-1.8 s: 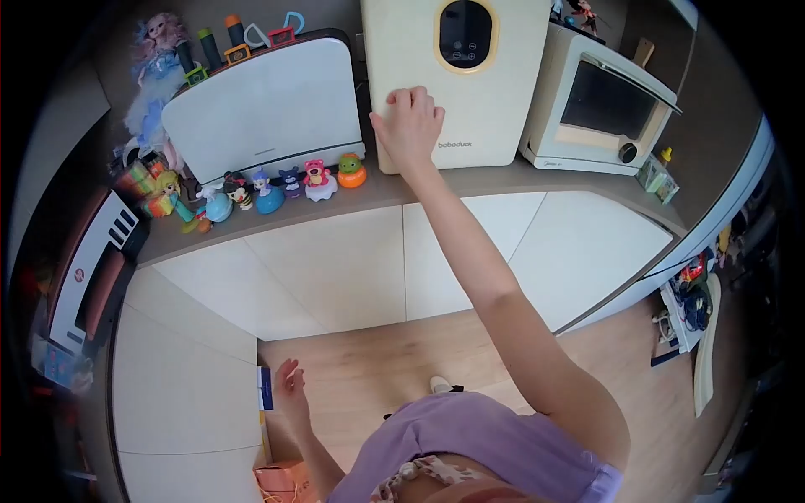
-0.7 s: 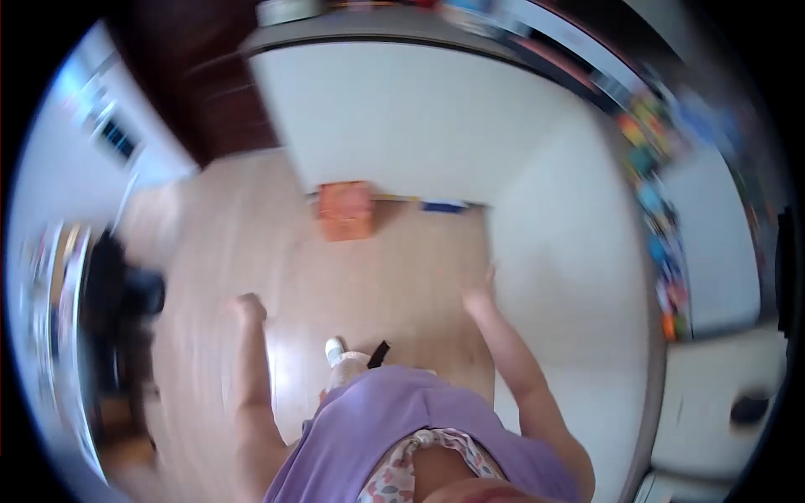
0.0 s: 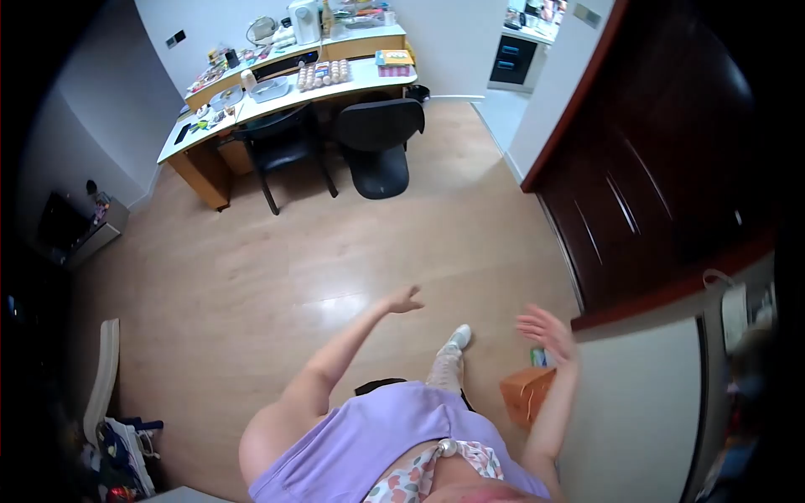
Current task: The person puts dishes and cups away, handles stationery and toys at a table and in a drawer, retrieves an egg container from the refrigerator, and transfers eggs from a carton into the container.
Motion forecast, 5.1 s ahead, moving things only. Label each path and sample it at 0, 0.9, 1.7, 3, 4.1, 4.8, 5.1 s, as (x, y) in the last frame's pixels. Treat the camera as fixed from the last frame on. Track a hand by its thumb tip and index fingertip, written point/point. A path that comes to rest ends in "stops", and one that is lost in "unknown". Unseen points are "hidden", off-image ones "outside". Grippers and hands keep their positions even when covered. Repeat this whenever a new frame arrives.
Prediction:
white bowl with pink flowers: hidden hidden (535, 5) (548, 19) (566, 34) (557, 30) (544, 28)
left hand: (421, 307)/(418, 289) (438, 101)/(434, 103) (462, 65)/(458, 68) (507, 49)/(507, 53) (522, 53)/(520, 55) (510, 52)/(508, 53) (513, 51)/(511, 58)
right hand: (547, 320)/(537, 305) (504, 65)/(499, 71) (515, 44)/(516, 44) (543, 33)/(544, 31) (571, 39)/(570, 40) (567, 32)/(565, 33) (554, 33)/(553, 35)

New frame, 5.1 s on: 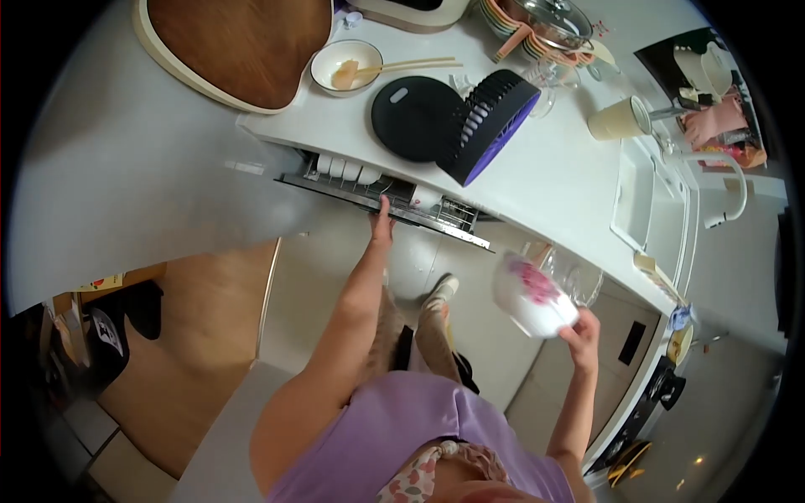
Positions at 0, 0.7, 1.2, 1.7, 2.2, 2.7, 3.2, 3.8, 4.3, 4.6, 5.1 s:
white bowl with pink flowers: (535, 294) (370, 246) (374, 237) (387, 202) hidden hidden hidden hidden hidden hidden hidden
black dish rack drawer: (385, 210) (362, 268) (355, 267) (372, 245) (400, 189) hidden hidden hidden hidden hidden hidden
clear glass mug: (548, 88) (548, 88) (548, 88) (548, 88) (548, 88) (549, 82) (558, 96) (708, 214) (697, 216) (702, 221) (710, 240)
cream tumbler: (620, 119) (620, 119) (620, 119) (620, 119) (620, 119) (620, 119) (620, 119) (620, 119) (620, 119) (621, 115) (702, 180)
left hand: (384, 197)/(381, 205) (352, 267)/(360, 266) (338, 269)/(356, 267) (339, 245)/(368, 240) (392, 193)/(398, 197) (524, 237)/(522, 231) (465, 304)/(463, 295) (535, 272)/(532, 267) (609, 196)/(604, 166) (636, 144)/(620, 98) (701, 198)/(713, 206)
right hand: (560, 331)/(562, 315) (375, 254)/(356, 250) (376, 248)/(363, 242) (382, 245)/(382, 233) (608, 208)/(639, 198) (556, 106)/(549, 73) (569, 116)/(568, 105) (711, 238)/(707, 239) (695, 238)/(693, 238) (704, 249)/(701, 248) (708, 268)/(705, 263)

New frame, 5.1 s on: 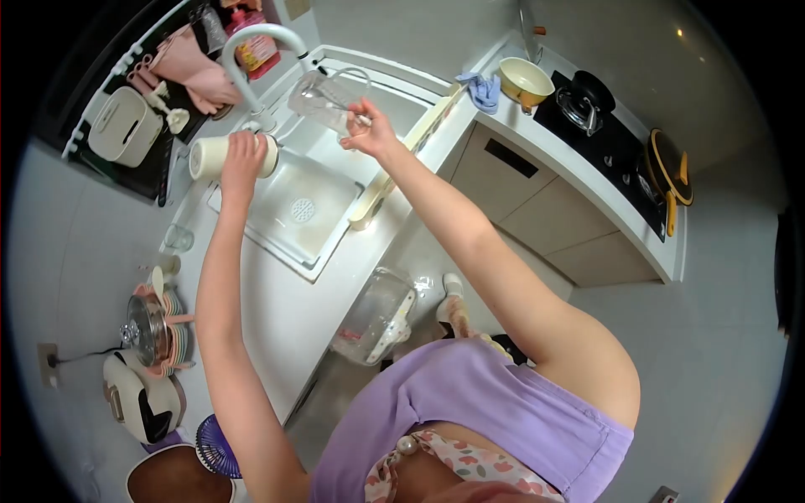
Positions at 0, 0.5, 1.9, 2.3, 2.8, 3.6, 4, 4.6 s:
clear glass mug: (323, 101) (373, 85) (494, 81) (495, 86) (539, 131) (565, 158) (558, 156) (514, 168)
cream tumbler: (231, 156) (299, 143) (342, 159) (402, 117) (485, 71) (502, 86) (451, 87) (381, 104)
left hand: (249, 162)/(254, 135) (318, 141)/(325, 120) (384, 153)/(344, 141) (438, 119)/(408, 105) (507, 82)/(481, 62) (516, 98)/(500, 74) (469, 83)/(449, 69) (356, 98)/(375, 95)
right hand: (366, 99)/(357, 108) (407, 74)/(406, 84) (492, 87)/(500, 86) (496, 93)/(503, 92) (545, 146)/(557, 145) (570, 171)/(582, 175) (565, 169)/(577, 169) (528, 175)/(538, 169)

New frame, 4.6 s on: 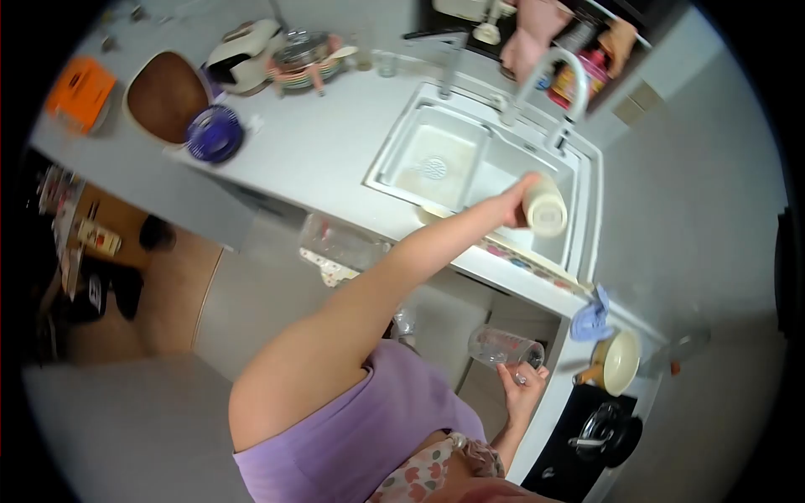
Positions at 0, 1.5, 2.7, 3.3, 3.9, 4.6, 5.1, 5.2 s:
clear glass mug: (506, 348) (93, 256) (90, 368) (81, 405) (59, 394) (40, 349) (37, 317) (38, 313)
cream tumbler: (543, 205) (94, 314) (152, 412) (102, 454) (80, 438) (42, 371) (33, 328) (31, 317)
left hand: (538, 174)/(550, 195) (92, 312)/(97, 317) (151, 417)/(158, 424) (101, 454)/(103, 458) (78, 442)/(80, 441) (42, 372)/(41, 372) (33, 331)/(32, 328) (31, 321)/(30, 316)
right hand: (502, 365)/(511, 375) (96, 256)/(96, 250) (101, 375)/(98, 371) (84, 407)/(83, 403) (61, 396)/(60, 392) (42, 353)/(42, 352) (38, 322)/(38, 321) (38, 317)/(38, 316)

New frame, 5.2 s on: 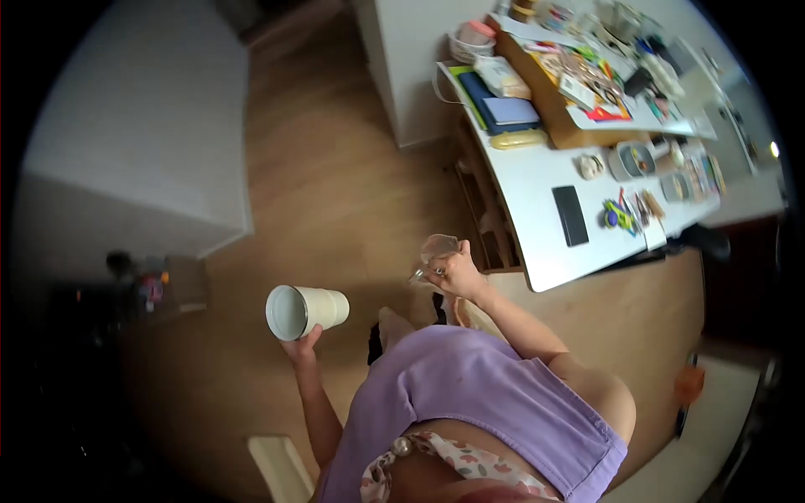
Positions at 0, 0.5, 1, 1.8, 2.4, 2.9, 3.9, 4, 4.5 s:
clear glass mug: (436, 257) (448, 214) (469, 205) (485, 213) hidden hidden hidden hidden hidden
cream tumbler: (306, 311) (383, 160) (453, 169) (478, 189) (477, 194) hidden hidden hidden hidden
left hand: (321, 327)/(293, 305) (385, 179)/(384, 143) (450, 179)/(459, 159) (477, 198)/(483, 175) (475, 201)/(481, 178) (404, 209)/(408, 206) (620, 240)/(613, 233) (628, 217)/(617, 213) (629, 181)/(610, 179)
right hand: (432, 276)/(436, 273) (437, 222)/(440, 228) (455, 215)/(457, 212) (479, 208)/(481, 210) (474, 206)/(479, 205) (405, 298)/(404, 307) (564, 414)/(560, 413) (591, 406)/(587, 406) (683, 287)/(687, 281)

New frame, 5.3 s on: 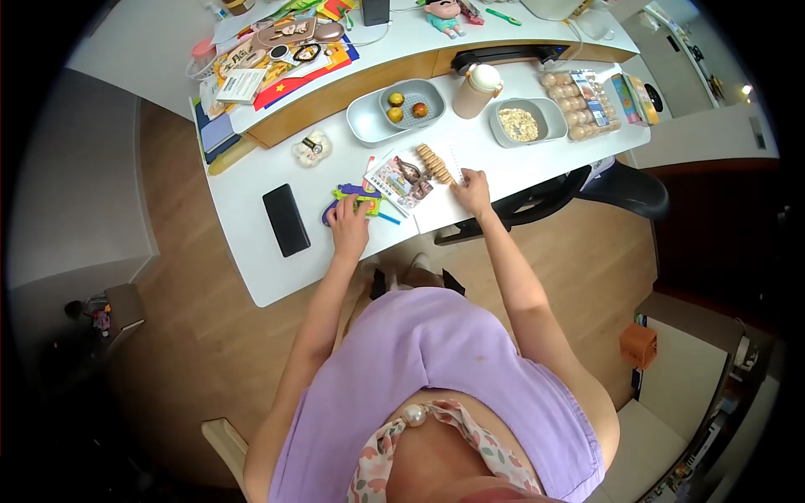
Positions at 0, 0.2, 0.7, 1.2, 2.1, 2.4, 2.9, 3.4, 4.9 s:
green and purple toy gun: (353, 201) (335, 205) (327, 215) stops
spiral notebook: (438, 191) (415, 206) (380, 210) (381, 205) (402, 204) (392, 201) (381, 190) (400, 186) (250, 263)
ribbed wooden massage brush: (434, 163) (412, 171) (372, 174) (372, 174) (358, 167) (358, 170) (358, 175) hidden (344, 180)
small picture-printed box: (400, 182) (382, 193) (346, 197) (346, 197) (335, 191) (348, 199) (347, 205) (345, 203) (323, 200)
blue pen: (387, 218) (366, 228) (341, 244) (338, 246) (332, 249) (332, 249) (332, 249) (332, 249) (337, 238)
red and white pen: (369, 166) (369, 166) (369, 166) (369, 166) (369, 166) (369, 166) (398, 190) (379, 208) (379, 208)
left hand: (367, 222)/(367, 204) (344, 223)/(348, 210) (328, 233)/(333, 220) (323, 238)/(325, 219) (385, 199)/(399, 171) (373, 190)/(381, 175) (356, 181)/(362, 165) (348, 176)/(362, 167) (218, 278)/(236, 256)
right hand: (453, 185)/(463, 172) (433, 195)/(440, 180) (393, 206)/(396, 188) (400, 197)/(400, 197) (408, 219)/(424, 216) (394, 220)/(408, 221) (380, 222)/(401, 212) (420, 210)/(439, 200) (356, 241)/(364, 243)

